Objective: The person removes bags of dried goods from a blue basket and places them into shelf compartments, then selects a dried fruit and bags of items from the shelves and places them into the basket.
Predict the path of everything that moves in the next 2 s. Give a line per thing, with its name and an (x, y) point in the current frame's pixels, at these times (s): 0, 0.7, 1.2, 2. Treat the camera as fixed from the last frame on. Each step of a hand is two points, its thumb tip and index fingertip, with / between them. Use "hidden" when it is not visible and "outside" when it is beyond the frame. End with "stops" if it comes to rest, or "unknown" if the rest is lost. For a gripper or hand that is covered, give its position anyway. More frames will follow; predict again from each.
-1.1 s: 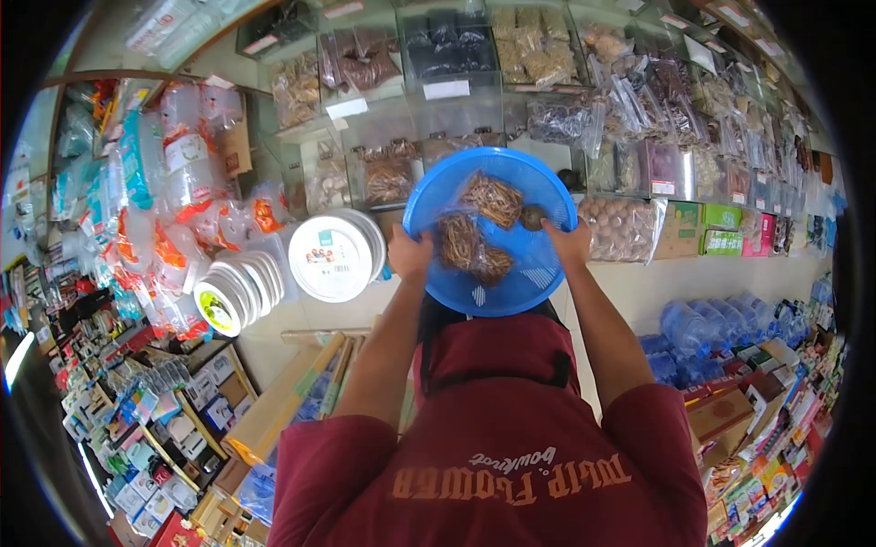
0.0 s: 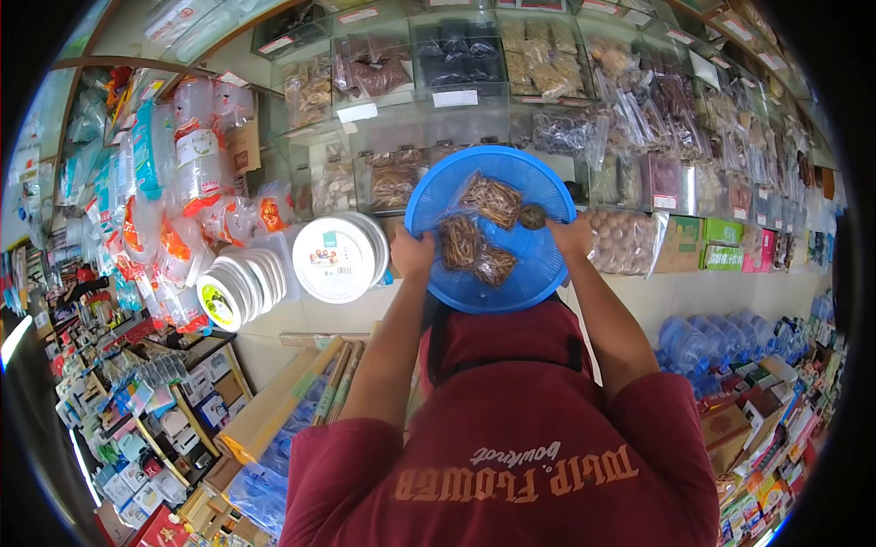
blue plastic basket: (490, 228) (493, 228) (501, 218) (532, 203)
clear bag of brown dried goods: (458, 241) (465, 238) (479, 235) (352, 187)
left hand: (425, 233)/(410, 233) (474, 277)/(469, 259) (475, 261)/(472, 261) (366, 197)/(360, 193)
right hand: (550, 220)/(564, 215) (561, 212)/(569, 210) (566, 219)/(573, 216) (592, 239)/(594, 229)

